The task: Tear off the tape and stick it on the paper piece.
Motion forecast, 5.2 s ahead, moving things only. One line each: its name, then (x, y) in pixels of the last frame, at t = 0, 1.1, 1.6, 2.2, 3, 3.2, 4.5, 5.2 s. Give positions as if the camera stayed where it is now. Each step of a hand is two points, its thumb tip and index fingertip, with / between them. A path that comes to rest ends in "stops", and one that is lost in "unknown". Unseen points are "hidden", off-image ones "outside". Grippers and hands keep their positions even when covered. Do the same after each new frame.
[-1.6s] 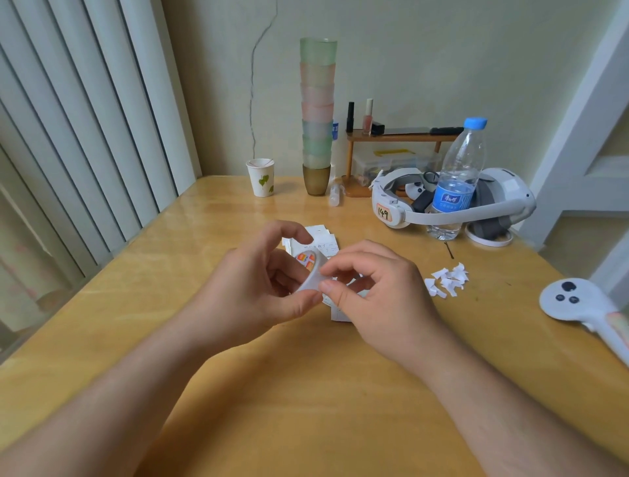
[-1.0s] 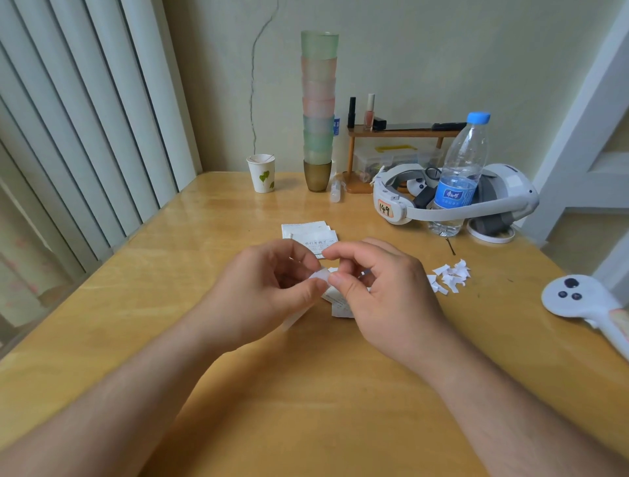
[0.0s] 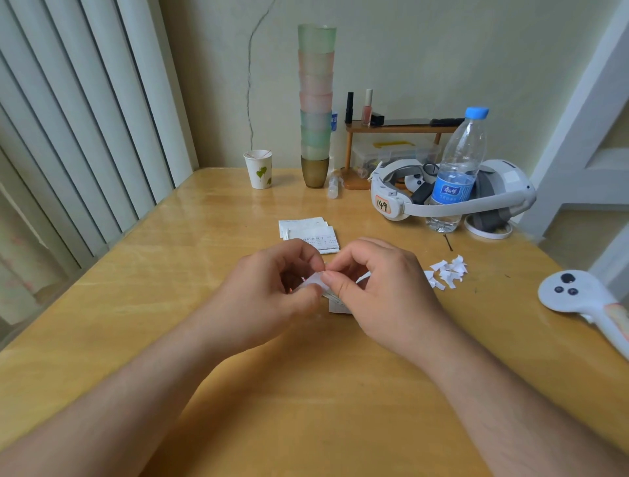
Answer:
white tape roll with orange core: (308, 289) (296, 287) (305, 307) (275, 308) (230, 309) stops
small piece of double-sided tape: hidden hidden hidden (290, 248) (328, 238) (321, 244) (348, 256) (347, 261)
left hand: (317, 289)/(319, 280) (320, 272)/(314, 282) (318, 264)/(318, 278) (286, 243)/(288, 206) (320, 235)/(333, 256) (315, 240)/(320, 247) (293, 230)/(355, 263) (289, 225)/(360, 260)
right hand: (325, 274)/(329, 277) (326, 273)/(324, 274) (331, 264)/(328, 266) (330, 263)/(328, 262) (364, 244)/(329, 241) (344, 251)/(320, 243) (331, 259)/(339, 257) (343, 241)/(341, 263)

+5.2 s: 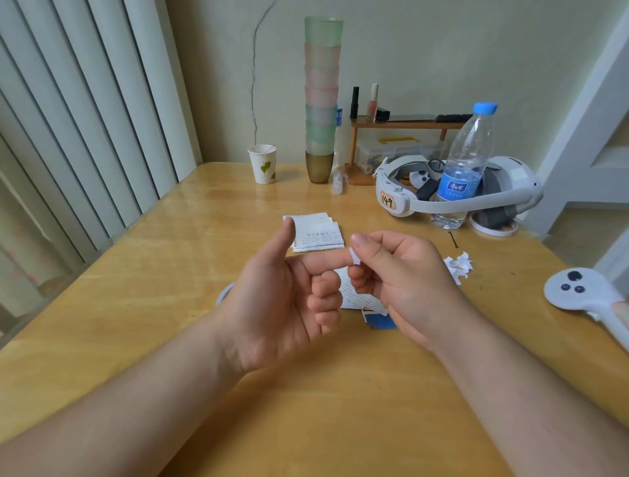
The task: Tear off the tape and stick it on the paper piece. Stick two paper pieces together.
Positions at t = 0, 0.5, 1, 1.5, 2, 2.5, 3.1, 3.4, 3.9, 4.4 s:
small piece of double-sided tape: (355, 256) (354, 245) (361, 239) (361, 235) (362, 234) (359, 237) (356, 235) (354, 235) hidden hidden
white tape backing scrap: hidden hidden hidden hidden hidden (363, 237) (361, 235) (360, 236) (400, 223) (457, 262)
left hand: (296, 219)/(368, 256) (303, 217)/(365, 248) (357, 307)/(367, 233) (360, 306)/(369, 225) (361, 304)/(366, 227) (357, 291)/(361, 231) (348, 281)/(366, 237) (348, 280)/(367, 241) (347, 293)/(369, 255) (332, 275)/(342, 259)
right hand: (351, 236)/(348, 258) (349, 247)/(361, 217) (365, 247)/(363, 245) (367, 245)/(363, 250) (368, 243)/(364, 250) (368, 237)/(365, 247) (368, 239)/(365, 248) (370, 238)/(368, 247) (411, 226)/(407, 235) (476, 252)/(455, 256)

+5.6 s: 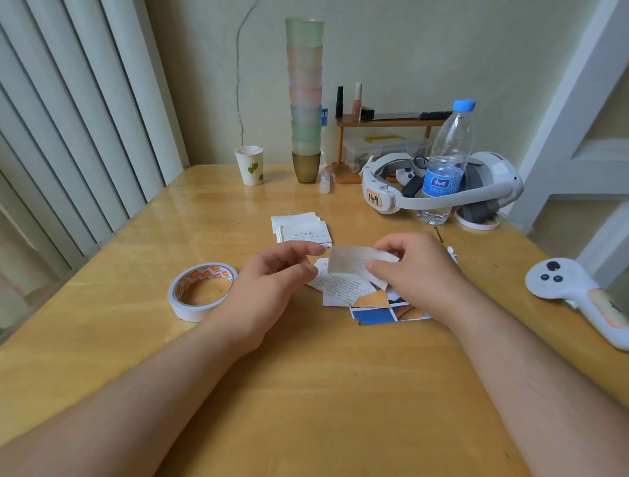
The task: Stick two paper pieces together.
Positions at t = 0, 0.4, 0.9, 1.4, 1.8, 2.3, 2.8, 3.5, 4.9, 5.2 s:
printed paper piece with heading: (360, 265) (348, 259) (339, 258) (351, 258) (350, 262) (356, 263) (362, 278) (356, 254) (355, 243) (353, 244)
left hand: (312, 268)/(326, 255) (320, 266)/(326, 242) (312, 265)/(317, 240) (324, 279)/(337, 241) (347, 290)/(347, 250) (346, 295)/(343, 258) (330, 301)/(349, 271) (321, 300)/(345, 237) (359, 316)/(338, 226) (361, 318)/(338, 225)
right hand: (369, 262)/(365, 260) (363, 265)/(355, 252) (342, 259)/(337, 253) (359, 249)/(347, 255) (365, 240)/(347, 251) (365, 241)/(350, 251) (368, 274)/(354, 268) (364, 252)/(356, 249) (358, 237)/(349, 235) (358, 237)/(343, 235)

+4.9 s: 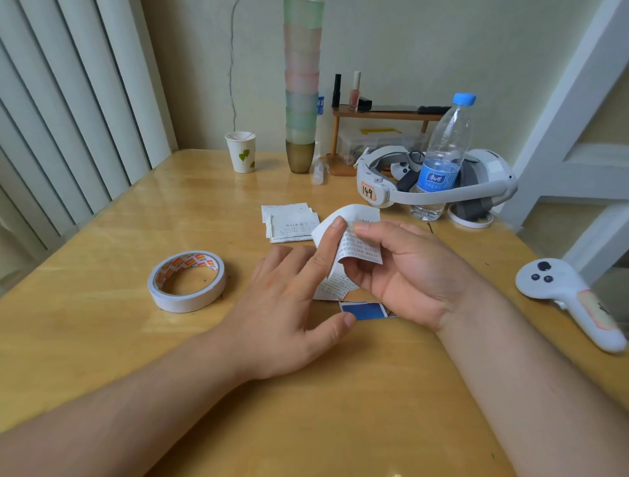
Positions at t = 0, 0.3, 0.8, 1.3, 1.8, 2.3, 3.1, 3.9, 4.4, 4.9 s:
printed paper piece with heading: (349, 234) (346, 235) (347, 236) (349, 235) (346, 236) (342, 241) (324, 248) (303, 226) (304, 229) (310, 237)
printed paper piece with dense text: (336, 282) (336, 282) (336, 282) (336, 282) (336, 282) (336, 282) (336, 282) (320, 272) (339, 257) (366, 207)
left hand: (349, 311)/(330, 216) (351, 313)/(331, 215) (349, 316)/(331, 216) (352, 323)/(328, 215) (351, 315)/(319, 207) (283, 218)/(292, 245) (298, 249)/(304, 248) (282, 233)/(279, 213) (282, 236)/(282, 217) (285, 241)/(289, 221)
right hand: (352, 229)/(342, 227) (352, 228)/(336, 226) (352, 229)/(331, 226) (351, 231)/(332, 227) (352, 234)/(333, 232) (353, 240)/(346, 238) (353, 249)/(351, 250) (330, 285)/(347, 267) (351, 255)/(347, 260) (415, 197)/(387, 213)

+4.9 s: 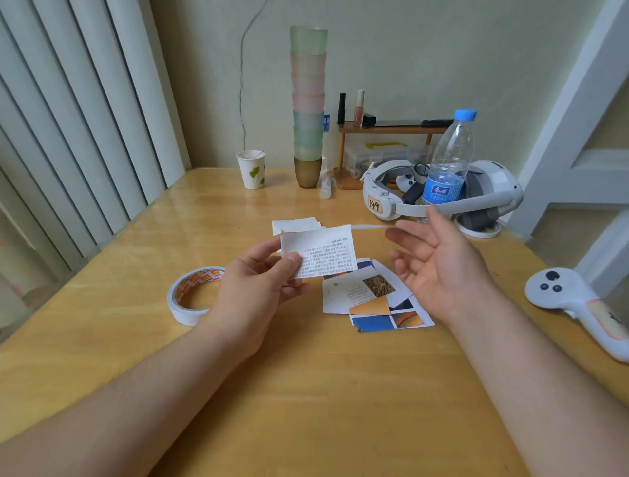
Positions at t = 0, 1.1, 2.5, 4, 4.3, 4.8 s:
printed paper piece with heading: (319, 252) (298, 252) (334, 258) stops
printed paper piece with dense text: (371, 227) (335, 258) stops
left hand: (296, 256)/(300, 236) (311, 261)/(313, 249) (298, 260)/(319, 249) (311, 266)/(325, 252) (311, 268)/(324, 255) (311, 269)/(323, 258)
right hand: (419, 211)/(394, 227) (356, 262)/(360, 255) (357, 254)/(365, 258) (356, 254)/(366, 260) (355, 253)/(366, 258) (357, 257)/(374, 247)

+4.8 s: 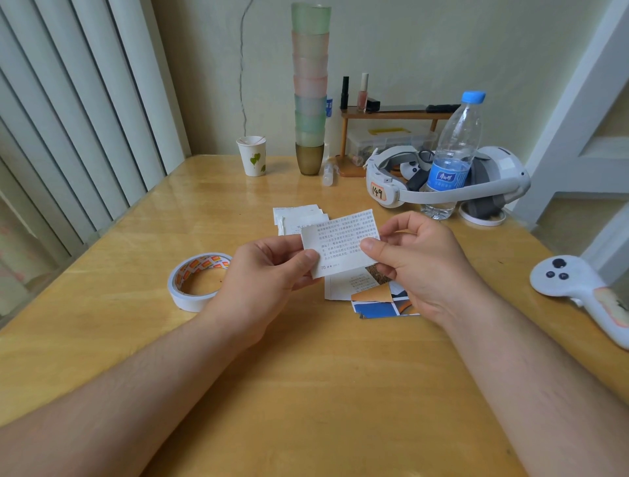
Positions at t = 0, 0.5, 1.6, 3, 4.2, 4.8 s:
printed paper piece with heading: (340, 243) (339, 242) (349, 249) (333, 262) (330, 251) (334, 251)
printed paper piece with dense text: (341, 243) (340, 242) (350, 249) (335, 262) (331, 251) (335, 251)
left hand: (312, 255)/(325, 244) (312, 254)/(324, 243) (317, 257)/(329, 244) (328, 257)/(340, 248) (323, 249)/(336, 241) (323, 250)/(335, 245)
right hand: (360, 243)/(377, 233) (362, 238)/(367, 229) (346, 246)/(343, 239) (333, 258)/(327, 252) (337, 249)/(329, 242) (337, 246)/(331, 240)

